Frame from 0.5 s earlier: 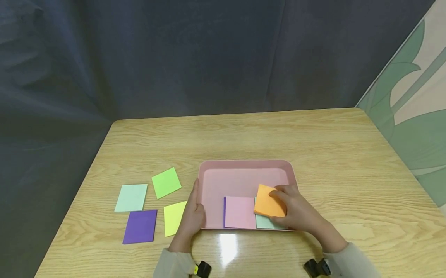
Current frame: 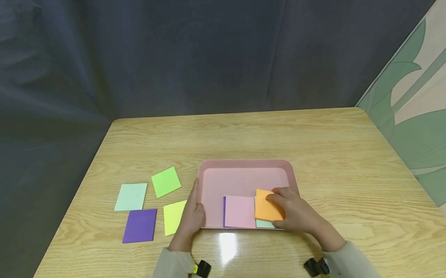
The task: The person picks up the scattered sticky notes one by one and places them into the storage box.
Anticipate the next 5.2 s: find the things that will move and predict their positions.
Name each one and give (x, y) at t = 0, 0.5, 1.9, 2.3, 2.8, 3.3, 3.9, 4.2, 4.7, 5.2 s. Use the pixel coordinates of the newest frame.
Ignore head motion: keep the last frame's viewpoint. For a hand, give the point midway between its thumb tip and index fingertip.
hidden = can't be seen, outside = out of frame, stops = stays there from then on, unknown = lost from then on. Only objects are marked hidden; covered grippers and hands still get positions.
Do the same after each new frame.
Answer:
right hand: (275, 210) (275, 212) (276, 201) (289, 191) (297, 183) stops

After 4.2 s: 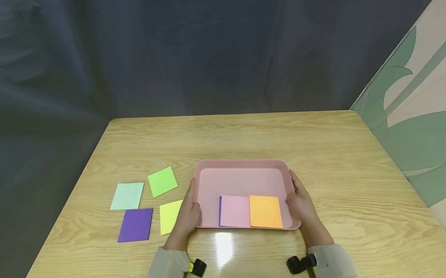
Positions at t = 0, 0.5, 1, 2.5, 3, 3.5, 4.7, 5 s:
yellow sticky note pad: (172, 217) (172, 217) (172, 217) (173, 215) (173, 211) (173, 206) (235, 200) (249, 200)
left hand: (200, 189) (200, 190) (196, 193) (184, 216) (182, 212) (182, 206) (244, 204) (258, 205)

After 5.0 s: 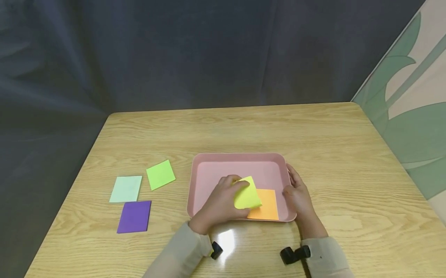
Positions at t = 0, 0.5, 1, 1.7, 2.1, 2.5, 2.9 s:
yellow sticky note pad: (246, 194) (262, 198) (265, 202) stops
left hand: (254, 198) (269, 203) (274, 206) (274, 204) (254, 194) (225, 185) (193, 185)

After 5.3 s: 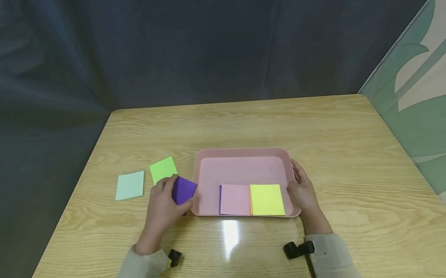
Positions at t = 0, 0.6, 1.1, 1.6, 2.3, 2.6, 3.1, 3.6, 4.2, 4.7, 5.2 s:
purple sticky note pad: (180, 192) (209, 184) (218, 186) (230, 192) (234, 195) (233, 197) (231, 200) stops
left hand: (189, 187) (218, 181) (229, 185) (239, 191) (245, 197) (246, 200) (247, 199) (222, 179) (171, 172) (172, 168) (176, 167)

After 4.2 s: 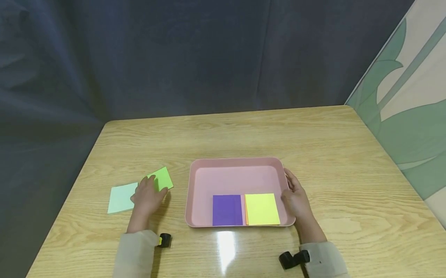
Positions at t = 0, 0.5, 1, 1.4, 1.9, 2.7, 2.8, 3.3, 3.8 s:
lime green sticky note pad: (159, 181) (159, 181) (158, 182) (161, 190) (165, 192) (180, 187) (182, 187) (193, 188) (207, 190)
left hand: (166, 182) (167, 178) (171, 177) (174, 181) (178, 186) (189, 181) (191, 182) (204, 185) (217, 190)

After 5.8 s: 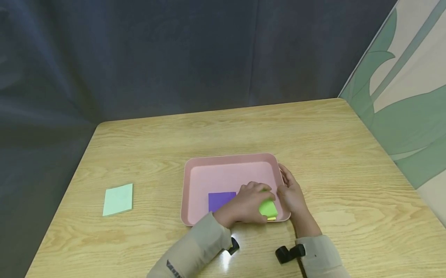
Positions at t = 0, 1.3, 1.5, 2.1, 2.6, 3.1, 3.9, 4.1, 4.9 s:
mint sticky note pad: (118, 200) (118, 200) (118, 200) (118, 200) (118, 200) (118, 199) (136, 199) (141, 196) (176, 185)
left hand: (276, 209) (222, 187) (203, 181) (152, 184) (138, 191) (132, 191) (149, 192) (154, 189) (190, 186)

